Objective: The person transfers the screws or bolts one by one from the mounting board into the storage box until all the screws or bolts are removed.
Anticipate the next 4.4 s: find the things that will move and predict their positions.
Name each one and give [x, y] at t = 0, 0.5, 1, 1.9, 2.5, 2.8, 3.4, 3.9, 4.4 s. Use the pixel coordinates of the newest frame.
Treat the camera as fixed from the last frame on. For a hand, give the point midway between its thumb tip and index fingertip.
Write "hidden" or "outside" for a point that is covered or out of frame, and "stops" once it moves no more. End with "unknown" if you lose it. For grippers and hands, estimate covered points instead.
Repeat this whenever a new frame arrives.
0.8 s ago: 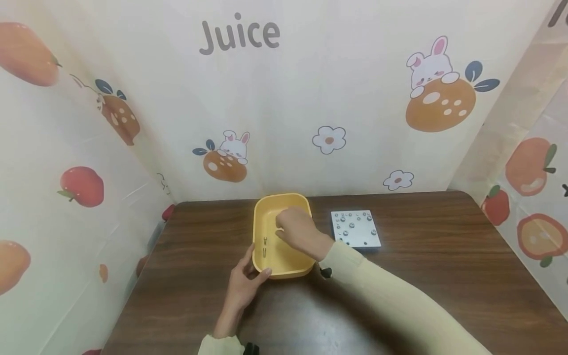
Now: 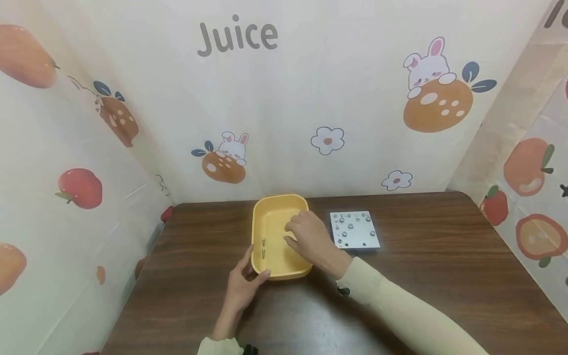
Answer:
right hand: [286, 237] [296, 239] [307, 239] [332, 239] [338, 242] stops

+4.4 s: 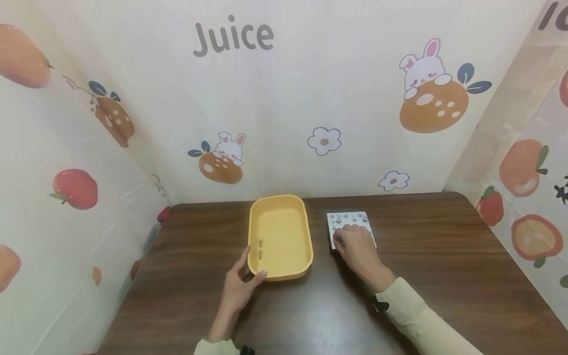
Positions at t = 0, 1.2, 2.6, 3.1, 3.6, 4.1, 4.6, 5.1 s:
small metal bolt: [336, 241] [337, 235] [312, 226] [305, 226] [299, 226] [293, 226] [286, 224] [279, 223]
right hand: [337, 242] [339, 237] [312, 228] [307, 226] [299, 226] [292, 226] [285, 224] [277, 223]

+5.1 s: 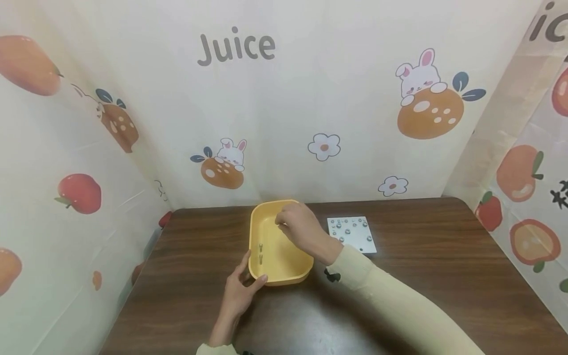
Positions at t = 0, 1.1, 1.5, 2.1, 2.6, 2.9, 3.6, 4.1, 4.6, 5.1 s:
small metal bolt: [280, 227] [268, 228] [265, 232] [263, 237] stops
right hand: [278, 227] [269, 228] [270, 230] [266, 230] [265, 232] [267, 235] [268, 237] [268, 233] [270, 232] [279, 230]

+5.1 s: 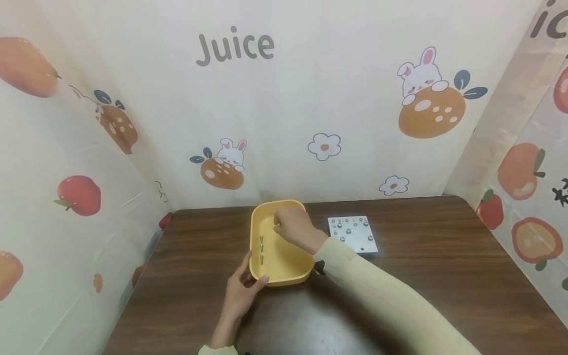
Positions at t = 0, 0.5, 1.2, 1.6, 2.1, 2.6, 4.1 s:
right hand: [279, 230] [281, 231] [289, 235] [296, 235] [305, 235] [315, 235] [334, 233]

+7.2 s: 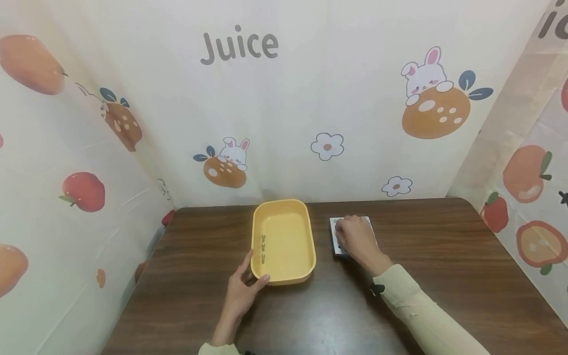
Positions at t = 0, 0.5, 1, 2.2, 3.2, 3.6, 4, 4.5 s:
small metal bolt: [337, 232] [336, 230] [332, 228] [311, 232] [297, 232] [292, 231] [287, 231] [282, 232]
right hand: [339, 233] [338, 230] [332, 228] [312, 232] [296, 233] [291, 229] [286, 229] [281, 229]

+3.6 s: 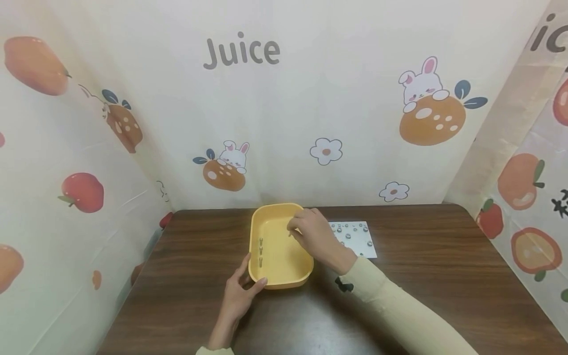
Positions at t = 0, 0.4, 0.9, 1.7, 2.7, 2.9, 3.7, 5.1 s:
small metal bolt: [290, 234] [285, 234] [280, 235] [273, 238] [269, 242] [270, 243] stops
right hand: [289, 232] [284, 232] [279, 232] [279, 235] [270, 233] stops

